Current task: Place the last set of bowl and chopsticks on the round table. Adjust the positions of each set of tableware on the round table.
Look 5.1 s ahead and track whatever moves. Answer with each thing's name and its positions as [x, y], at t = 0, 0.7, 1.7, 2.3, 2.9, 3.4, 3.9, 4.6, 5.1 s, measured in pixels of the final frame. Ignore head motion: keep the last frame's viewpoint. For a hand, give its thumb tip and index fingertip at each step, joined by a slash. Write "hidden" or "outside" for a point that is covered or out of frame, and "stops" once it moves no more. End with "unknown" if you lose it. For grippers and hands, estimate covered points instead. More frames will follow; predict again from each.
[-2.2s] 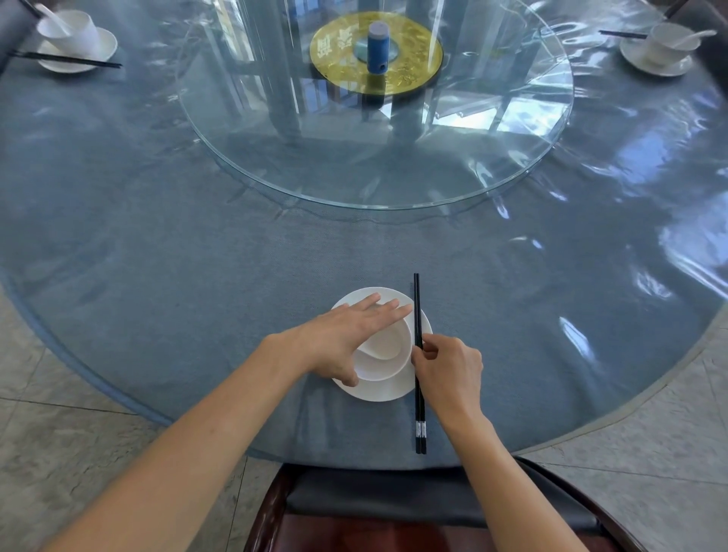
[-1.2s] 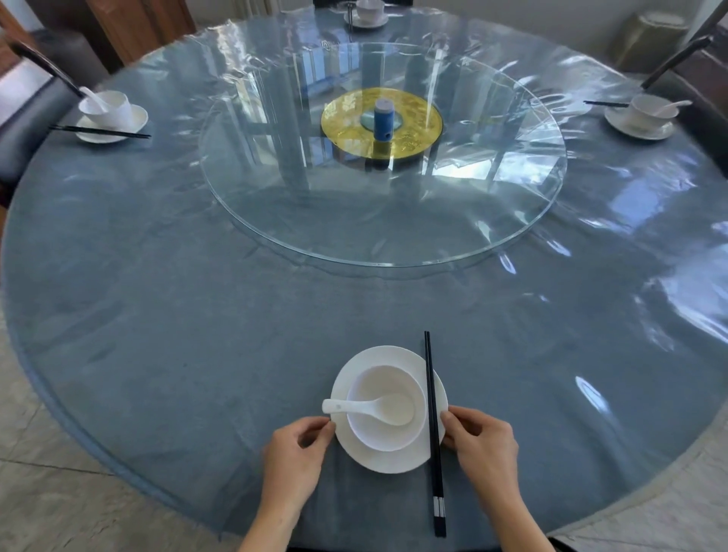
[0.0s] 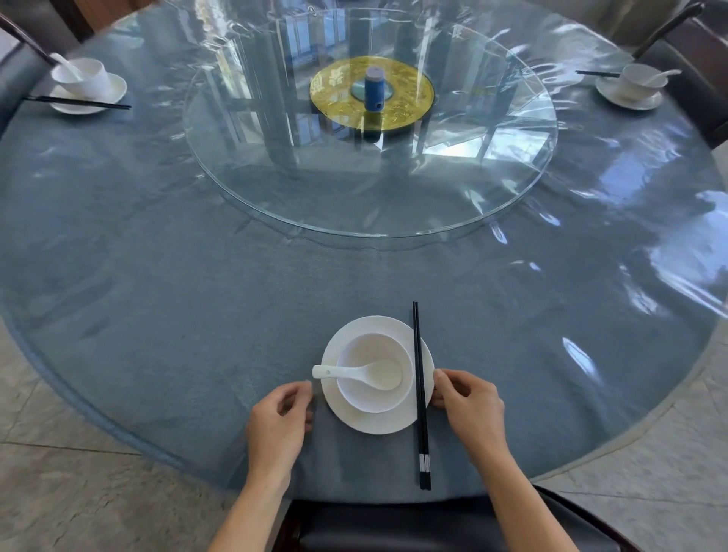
white bowl: [639, 82] [639, 82] [639, 82] [639, 82] [639, 82] [639, 82] [642, 77] [656, 62] [659, 60]
pair of black chopsticks: [604, 74] [604, 74] [604, 74] [604, 74] [604, 74] [604, 74] [624, 81] [631, 75] [633, 73]
white soup spoon: [660, 76] [660, 76] [660, 76] [660, 76] [660, 76] [660, 76] [650, 70] [663, 55] [667, 55]
left hand: [305, 387]/[312, 385] outside outside outside [706, 32]/[677, 27] [657, 55]/[640, 70] [654, 75]/[635, 67] [663, 75]/[647, 38] [667, 73]/[643, 40]
right hand: [436, 374]/[430, 379] outside outside outside outside [644, 58]/[635, 66] [628, 75]/[638, 67] [628, 75]/[645, 58] [628, 75]/[642, 60]

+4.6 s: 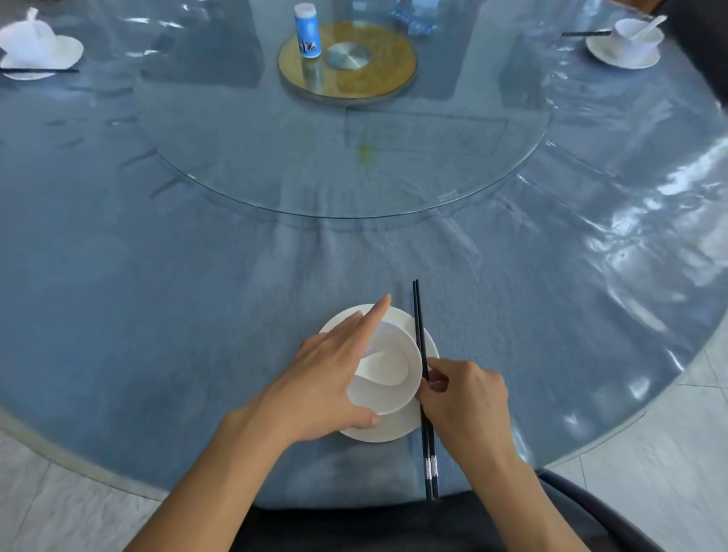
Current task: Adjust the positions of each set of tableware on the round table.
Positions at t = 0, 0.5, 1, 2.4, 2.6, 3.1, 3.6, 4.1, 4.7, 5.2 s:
white bowl: [379, 368] [376, 368] [377, 369] [377, 366] [375, 365] [360, 365] stops
white plate: [378, 373] [378, 373] [378, 373] [374, 373] [372, 373] [357, 372] stops
pair of black chopsticks: [424, 387] [424, 388] [425, 389] [426, 390] [425, 390] [409, 390] [434, 308] stops
white soup spoon: [375, 366] [371, 368] [370, 368] [359, 365] [358, 364] [343, 365] [333, 362] stops
left hand: [381, 421]/[387, 297] [376, 421]/[390, 296] [375, 420]/[395, 298] [308, 387]/[315, 392] [305, 386]/[312, 391] [290, 388]/[296, 389] [253, 380]/[260, 380] [689, 344]/[634, 247] outside outside
right hand: [423, 379]/[448, 400] [421, 376]/[448, 398] [421, 376]/[444, 401] [435, 367]/[429, 361] [433, 367]/[428, 362] [422, 368]/[416, 369] [453, 371]/[452, 355] outside outside outside

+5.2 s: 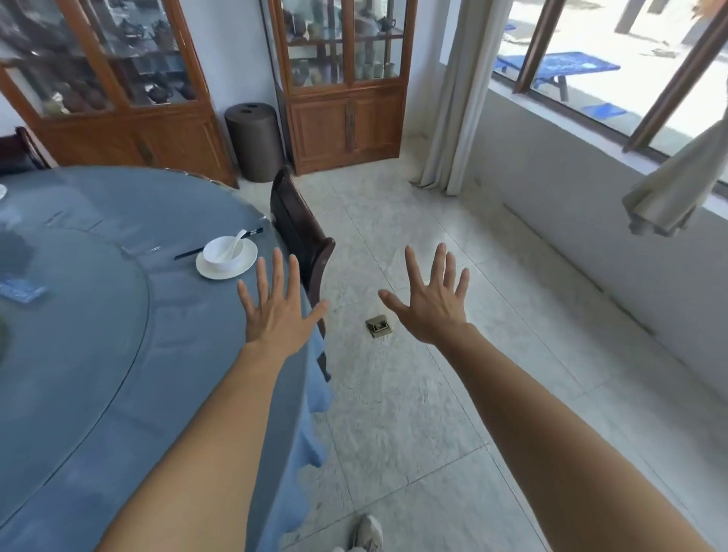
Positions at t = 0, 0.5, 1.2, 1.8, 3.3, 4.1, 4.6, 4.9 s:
left hand: [325, 298]/[288, 257] [323, 210]/[288, 193] [234, 228]/[201, 246] [212, 227]/[207, 262] [243, 241]/[194, 246] stops
right hand: [382, 288]/[413, 246] [379, 186]/[388, 161] [272, 189]/[266, 190] [227, 220]/[235, 212] [224, 235]/[228, 231] [225, 238]/[230, 233] [225, 239]/[229, 224] [221, 235]/[225, 215]

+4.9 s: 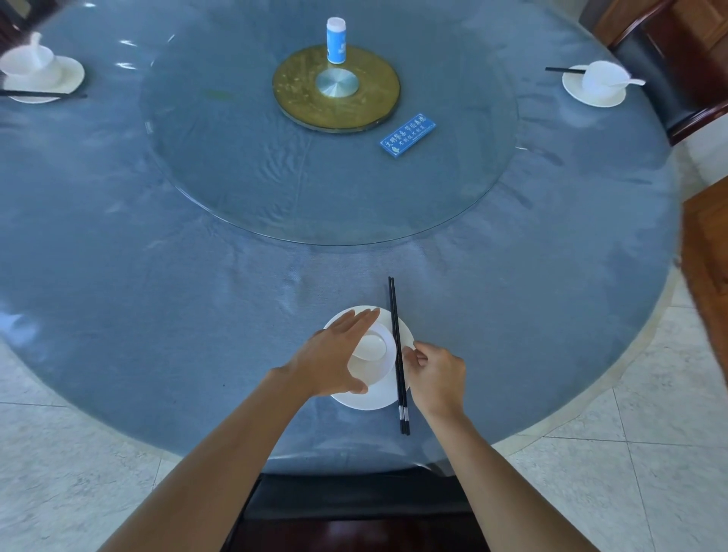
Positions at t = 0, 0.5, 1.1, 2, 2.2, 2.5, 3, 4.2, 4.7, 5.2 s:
white bowl: [365, 354] [366, 354] [361, 353] [352, 349] [338, 350] [329, 350] [319, 350] [333, 352] stops
white plate: [369, 357] [371, 358] [366, 358] [357, 356] [344, 357] [336, 357] stops
pair of black chopsticks: [398, 355] [398, 355] [398, 357] [390, 353] [377, 352] [370, 352] [366, 352] [372, 357] stops
white soup spoon: [364, 347] [365, 348] [351, 348] [340, 346] [326, 347] [318, 347] [314, 346] [338, 350] stops
left hand: [365, 389]/[374, 307] [370, 388]/[375, 307] [315, 361]/[318, 366] [304, 362]/[308, 364] [291, 364]/[295, 367] [282, 365]/[287, 369] [323, 345]/[301, 306] [343, 384]/[342, 309] stops
right hand: [409, 353]/[427, 370] [410, 348]/[422, 369] [414, 355]/[414, 371] [405, 354]/[399, 362] [393, 355]/[386, 362] [383, 354]/[377, 361] [360, 349]/[382, 362] [372, 355]/[376, 373] [372, 357]/[378, 373] [371, 364]/[374, 376]

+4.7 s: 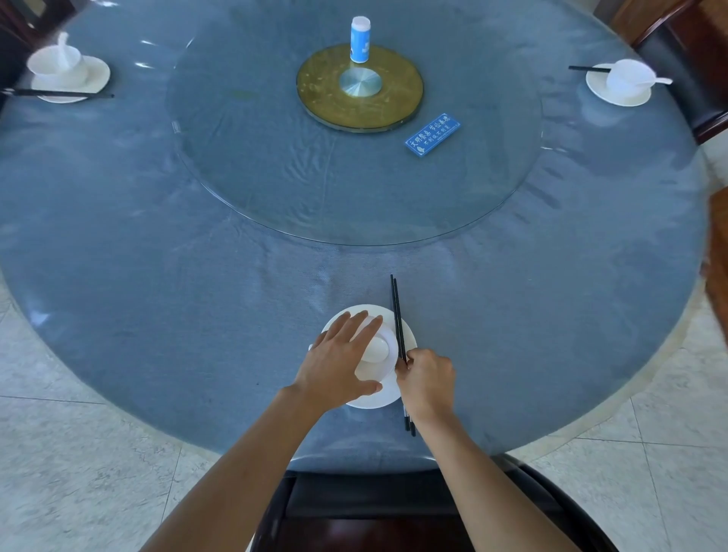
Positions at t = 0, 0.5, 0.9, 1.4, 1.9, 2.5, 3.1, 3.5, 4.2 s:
white soup spoon: [371, 349] [371, 349] [370, 348] [317, 343] [317, 343] hidden hidden hidden hidden
left hand: [380, 383]/[377, 311] [380, 381]/[376, 310] [381, 380]/[376, 311] [413, 343]/[393, 293] outside/[702, 248] outside outside outside [649, 54]/[619, 65]
right hand: [404, 357]/[409, 373] [404, 364]/[407, 375] [401, 365]/[408, 376] [432, 355]/[445, 346] outside outside outside outside [651, 49]/[637, 55]

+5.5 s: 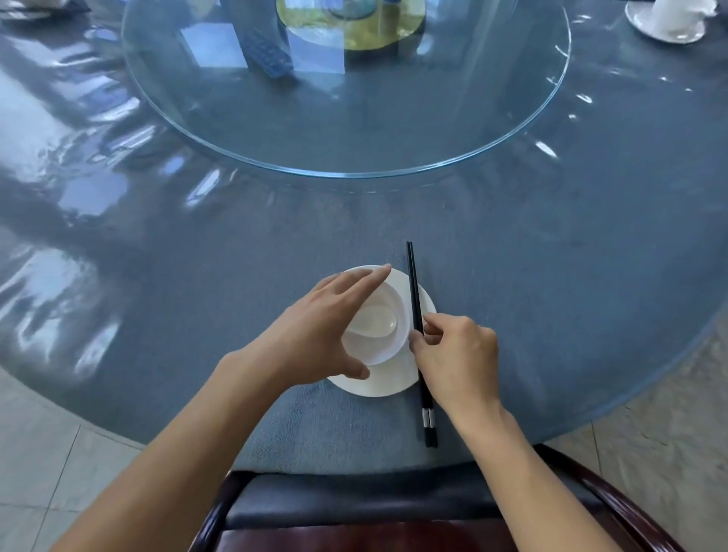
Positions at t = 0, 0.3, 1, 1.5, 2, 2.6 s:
white bowl: [370, 323] [377, 325] [372, 321] [372, 323] [371, 323] [353, 324]
white plate: [374, 331] [374, 331] [374, 331] [374, 332] [373, 333] [358, 333]
white soup spoon: [369, 321] [376, 323] [368, 321] [356, 323] [355, 323] [338, 325]
left hand: [367, 371]/[390, 259] [374, 375]/[401, 263] [367, 312]/[349, 243] [306, 348]/[310, 356] [311, 349]/[320, 360] [295, 349]/[306, 360]
right hand: [418, 331]/[434, 350] [416, 327]/[422, 345] [441, 324]/[442, 337] [432, 332]/[426, 336] [431, 333]/[426, 335] [418, 334]/[413, 338]

